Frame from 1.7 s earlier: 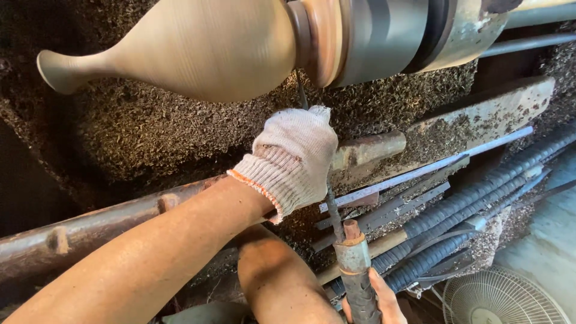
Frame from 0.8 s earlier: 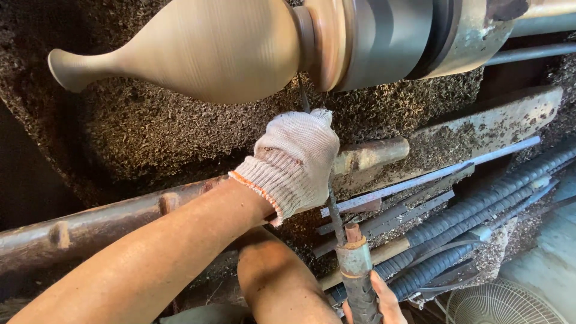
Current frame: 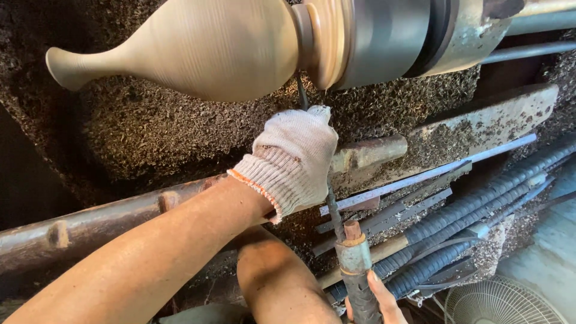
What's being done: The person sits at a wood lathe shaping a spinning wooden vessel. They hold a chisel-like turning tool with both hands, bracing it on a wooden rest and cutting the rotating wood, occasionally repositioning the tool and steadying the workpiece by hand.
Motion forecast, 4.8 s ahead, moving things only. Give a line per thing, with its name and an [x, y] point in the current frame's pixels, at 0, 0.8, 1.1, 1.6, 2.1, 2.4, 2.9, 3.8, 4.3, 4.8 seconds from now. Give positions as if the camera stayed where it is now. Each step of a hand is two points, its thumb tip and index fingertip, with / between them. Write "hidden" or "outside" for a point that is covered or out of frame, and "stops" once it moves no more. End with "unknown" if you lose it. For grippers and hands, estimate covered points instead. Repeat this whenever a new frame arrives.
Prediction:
long turning chisel with black wrapped handle: [342, 237] [344, 234] [350, 234] [366, 234] [372, 252] [344, 248] [335, 231] [327, 235] [316, 237] [323, 236]
left hand: [311, 175]/[308, 146] [309, 176]/[305, 151] [312, 179]/[307, 157] [314, 177]/[309, 165] [337, 151]/[354, 136] [310, 163]/[333, 144] [296, 179]/[292, 160] [297, 185]/[298, 161] [290, 184]/[299, 161] [297, 187]/[301, 162]
right hand: [372, 274]/[351, 283] [375, 285]/[368, 297] [388, 298]/[389, 277] [417, 309]/[411, 269] unknown

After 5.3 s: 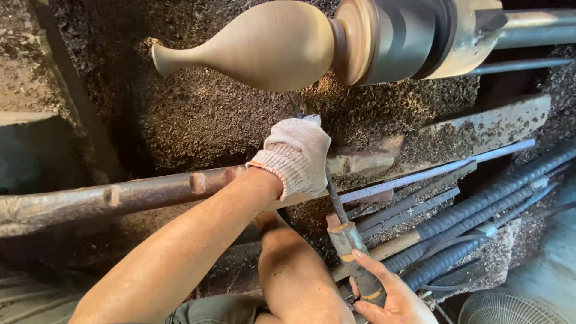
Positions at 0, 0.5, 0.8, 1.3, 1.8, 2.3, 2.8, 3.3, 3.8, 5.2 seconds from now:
long turning chisel with black wrapped handle: [344, 221] [333, 220] [328, 222] [337, 234] [364, 211] [362, 215] [355, 218] [348, 221] [346, 221] [363, 207]
left hand: [312, 176]/[306, 160] [309, 175]/[313, 157] [310, 173]/[317, 155] [322, 156]/[327, 143] [321, 164]/[316, 155] [324, 167]/[320, 154] [321, 164]/[320, 152] [321, 165]/[321, 140] [324, 166]/[322, 137] [324, 165]/[322, 155]
right hand: [358, 306]/[355, 256] [332, 299]/[338, 258] [324, 303]/[331, 256] [351, 320]/[357, 266] [394, 296]/[385, 246] [392, 303]/[383, 252] [370, 306]/[369, 252] [355, 307]/[360, 258] [349, 301]/[357, 258] unknown

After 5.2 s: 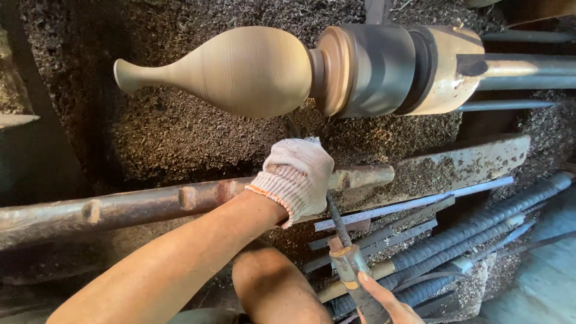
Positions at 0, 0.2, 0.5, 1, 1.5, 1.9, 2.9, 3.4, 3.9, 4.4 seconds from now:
long turning chisel with black wrapped handle: [345, 241] [341, 246] [333, 248] [328, 248] [328, 248] [327, 248] stops
left hand: [308, 193]/[307, 182] [305, 196]/[305, 184] [309, 193]/[309, 168] [309, 193]/[308, 170] [310, 194]/[307, 174] [310, 196]/[308, 173] [309, 200]/[308, 174] [310, 198]/[308, 172] [309, 197]/[311, 169] [309, 198]/[309, 174]

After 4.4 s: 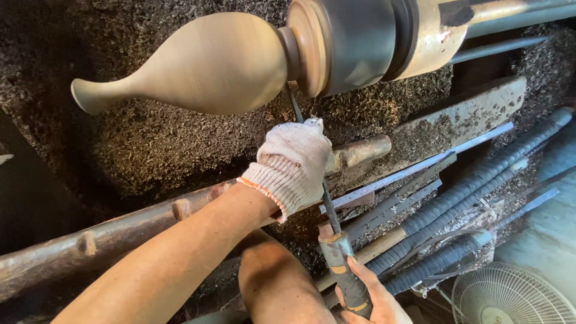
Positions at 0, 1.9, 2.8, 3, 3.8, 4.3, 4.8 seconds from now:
long turning chisel with black wrapped handle: [336, 229] hidden [275, 284] [294, 267] [273, 254] [276, 254] [278, 253]
long notched wooden tool rest bar: [135, 226] outside [136, 224] [304, 166] stops
left hand: [308, 180]/[304, 156] [203, 176]/[230, 120] [219, 191]/[257, 147] [254, 173]/[292, 146] [262, 193]/[271, 171] [253, 199]/[253, 176] [248, 200]/[246, 176]

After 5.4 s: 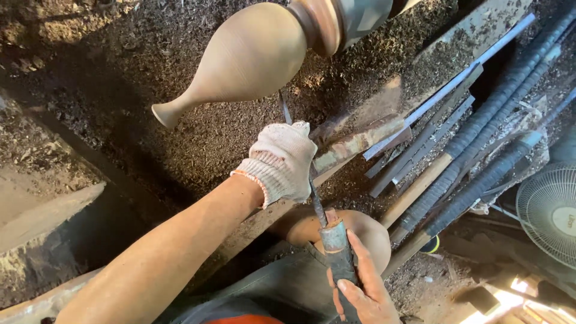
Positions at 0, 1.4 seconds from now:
left hand: [297, 184]/[293, 166] [280, 193]/[274, 177]

